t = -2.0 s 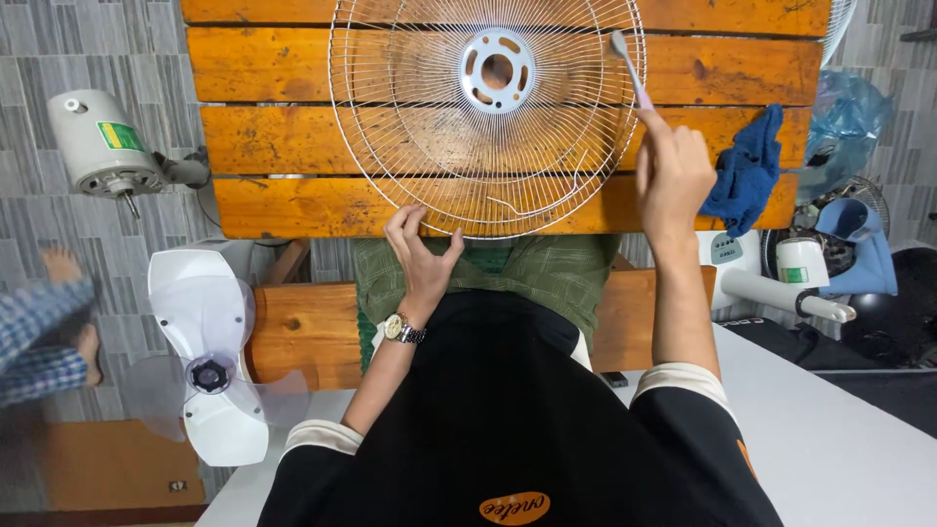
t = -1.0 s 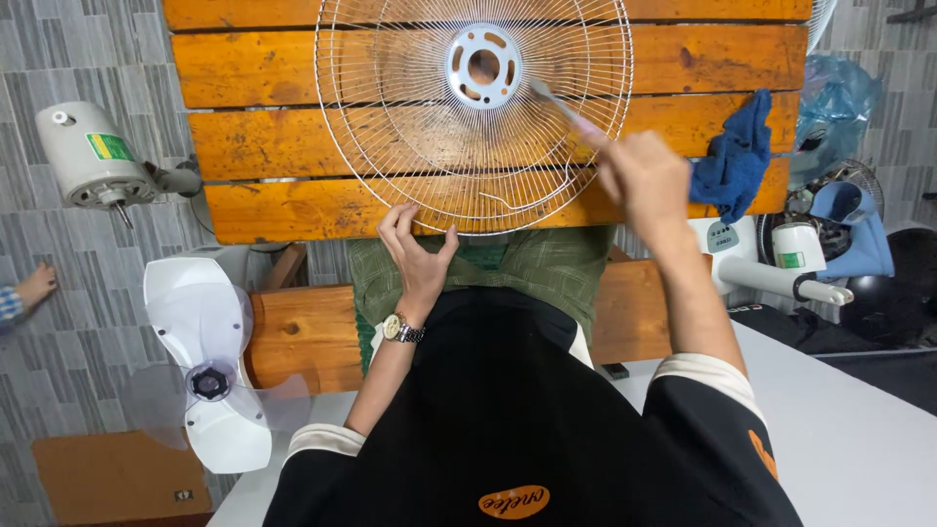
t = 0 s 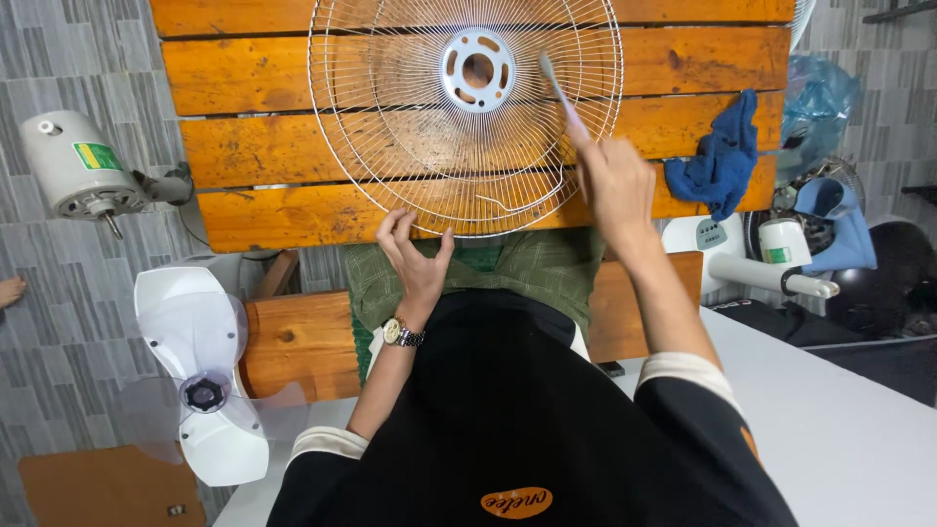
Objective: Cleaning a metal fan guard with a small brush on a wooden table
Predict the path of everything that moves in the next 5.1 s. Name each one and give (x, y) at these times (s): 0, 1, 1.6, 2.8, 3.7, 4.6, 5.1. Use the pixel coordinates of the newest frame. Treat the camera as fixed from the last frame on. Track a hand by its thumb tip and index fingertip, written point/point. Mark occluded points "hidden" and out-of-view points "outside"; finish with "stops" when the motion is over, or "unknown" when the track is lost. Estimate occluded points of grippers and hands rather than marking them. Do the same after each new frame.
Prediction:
pink and grey toothbrush: (571, 113) (561, 90) (603, 106) outside outside (822, 14) (645, 2)
left hand: (447, 227)/(416, 213) (449, 227)/(415, 212) (448, 229)/(415, 213) (443, 229)/(411, 213) (445, 229)/(411, 214) (448, 230)/(409, 215) (396, 163)/(392, 134)
right hand: (581, 151)/(570, 133) (576, 129)/(565, 109) (622, 148)/(608, 128) outside/(769, 5) (760, 1)/outside (832, 25)/(825, 1) (685, 35)/(668, 18)

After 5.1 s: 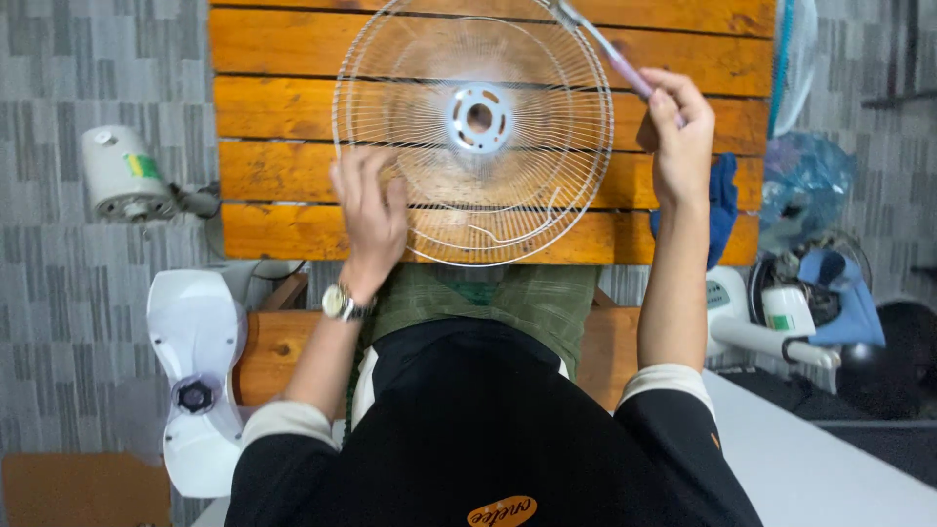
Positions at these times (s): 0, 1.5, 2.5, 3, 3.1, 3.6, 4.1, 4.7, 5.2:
pink and grey toothbrush: (621, 64) (517, 128) (590, 177) (607, 191) (607, 190) (582, 203) (573, 219) (557, 233) (555, 240)
left hand: (395, 177)/(396, 155) (339, 23)/(343, 48) (261, 29)/(265, 23) (351, 156)/(348, 139) (340, 183)/(351, 172) (335, 210)/(334, 203) (349, 210)/(336, 197) stops
right hand: (653, 92)/(642, 79) (561, 160)/(545, 144) (620, 214)/(588, 196) (628, 231)/(600, 214) (624, 233)/(597, 216) (598, 239)/(573, 221) (587, 252)/(566, 236) (571, 270)/(554, 252) (568, 280)/(553, 261)

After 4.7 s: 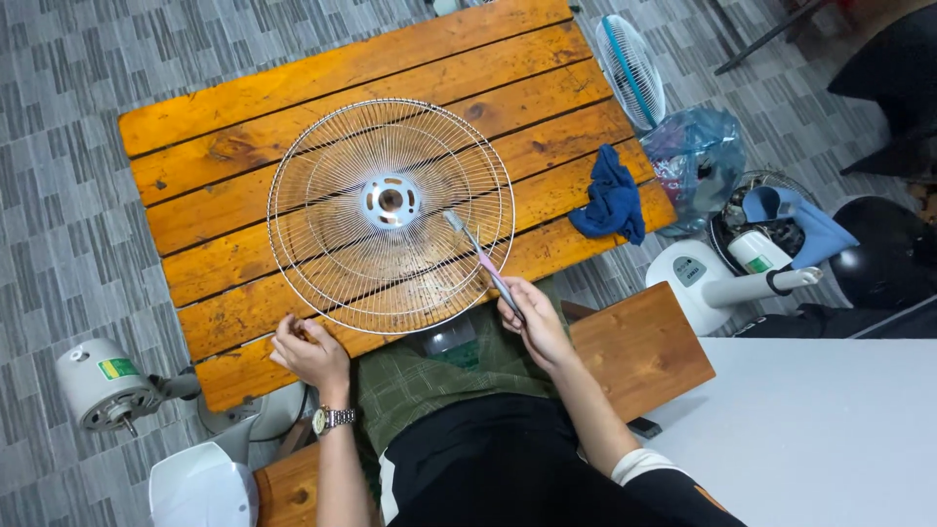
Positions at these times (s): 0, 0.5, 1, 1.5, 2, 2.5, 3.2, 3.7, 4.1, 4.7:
pink and grey toothbrush: (486, 263) (487, 269) (467, 268) (478, 278) (477, 277) (491, 266) (490, 248) (460, 215) (453, 214) (414, 154)
round white wire fan guard: (389, 201) (389, 201) (389, 201) (389, 201) (389, 201) (389, 201) (389, 201) (387, 202) (388, 201) (380, 181)
left hand: (304, 322)/(290, 317) (304, 325)/(286, 321) (302, 323)/(285, 320) (301, 322)/(285, 320) (299, 324)/(284, 321) (302, 324)/(286, 321) (312, 329)/(298, 326) (361, 319)/(332, 312) (363, 317)/(336, 311) (357, 295)/(333, 293)
right hand: (512, 288)/(493, 280) (514, 298)/(496, 288) (493, 292)/(474, 286) (505, 302)/(488, 291) (503, 299)/(489, 285) (513, 290)/(500, 277) (514, 275)/(505, 257) (484, 238)/(469, 218) (475, 241)/(458, 220) (433, 169)/(420, 154)

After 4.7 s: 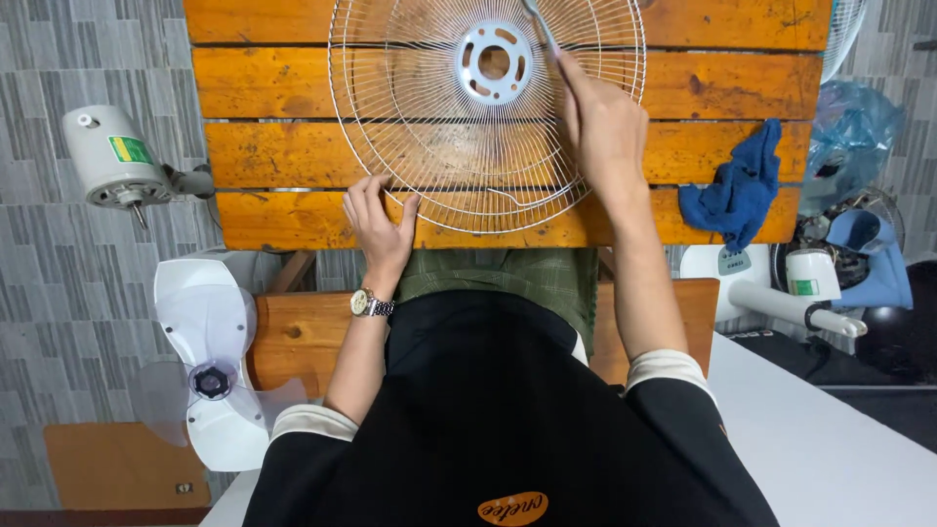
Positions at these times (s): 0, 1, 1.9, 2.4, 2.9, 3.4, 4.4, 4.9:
pink and grey toothbrush: (553, 47) (575, 127) (582, 104) (554, 130) (580, 126) (588, 104) (566, 135) (548, 146)
round white wire fan guard: (493, 63) (513, 30) (515, 31) (515, 34) (513, 38) (513, 34) (518, 39) (521, 40)
left hand: (415, 193)/(388, 179) (455, 177)/(423, 166) (456, 184)/(422, 173) stops
right hand: (568, 79)/(561, 49) (578, 169)/(577, 137) (581, 138)/(576, 109) (554, 174)/(549, 142) (585, 155)/(577, 120) (589, 150)/(583, 114) (569, 181)/(567, 144) (554, 200)/(550, 166)

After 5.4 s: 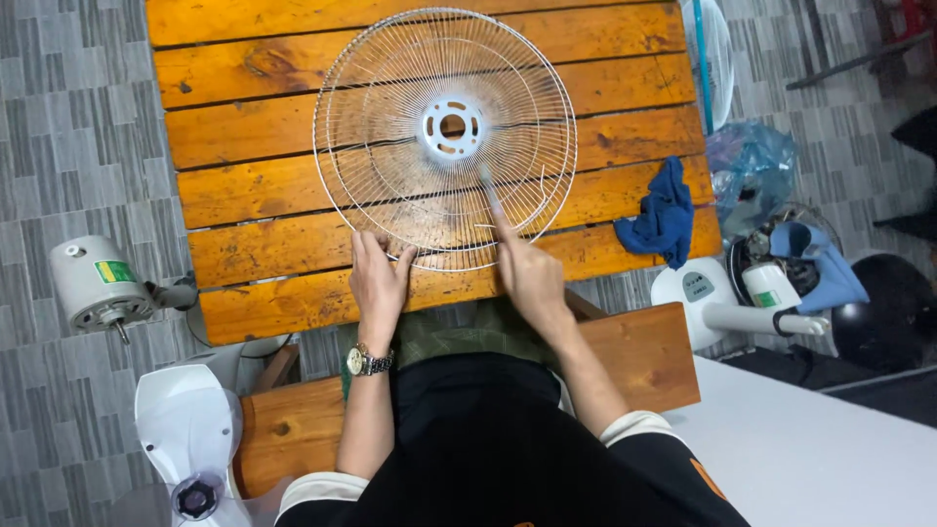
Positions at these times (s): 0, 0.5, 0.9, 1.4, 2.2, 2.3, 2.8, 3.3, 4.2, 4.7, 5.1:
pink and grey toothbrush: (496, 208) (513, 198) (453, 211) (527, 190) (570, 108) (543, 130) (534, 131) (523, 126) (538, 112) (524, 175) (526, 195)
right hand: (500, 246)/(489, 211) (517, 236)/(509, 203) (470, 249)/(457, 222) (541, 231)/(532, 204) (588, 154)/(597, 117) (561, 165)/(559, 130) (553, 168)/(543, 137) (537, 166)/(523, 136) (551, 139)/(546, 111) (537, 212)/(528, 185) (538, 234)/(533, 203)

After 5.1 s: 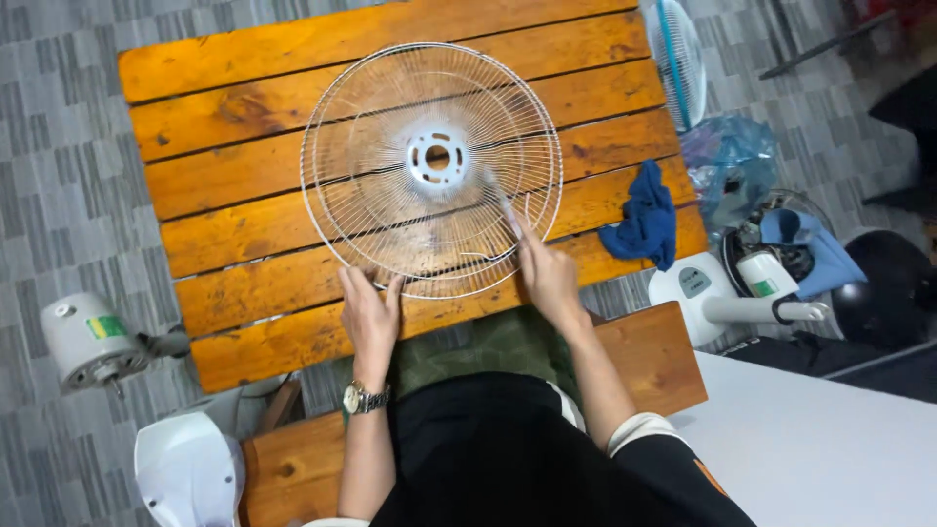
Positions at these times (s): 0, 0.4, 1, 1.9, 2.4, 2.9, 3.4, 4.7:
pink and grey toothbrush: (508, 212) (530, 182) (534, 204) (523, 186) (513, 191) (504, 208) (482, 229) (413, 146)
round white wire fan guard: (436, 158) (439, 161) (445, 163) (422, 167) (423, 170) (431, 173) stops
left hand: (402, 279)/(370, 277) (404, 278)/(373, 272) (399, 281)/(369, 271) (377, 284)/(348, 273) stops
right hand: (524, 249)/(516, 219) (532, 225)/(526, 188) (539, 235)/(533, 203) (527, 221)/(520, 188) (518, 230)/(508, 195) (512, 245)/(500, 208) (500, 270)/(484, 236) (439, 166)/(424, 143)

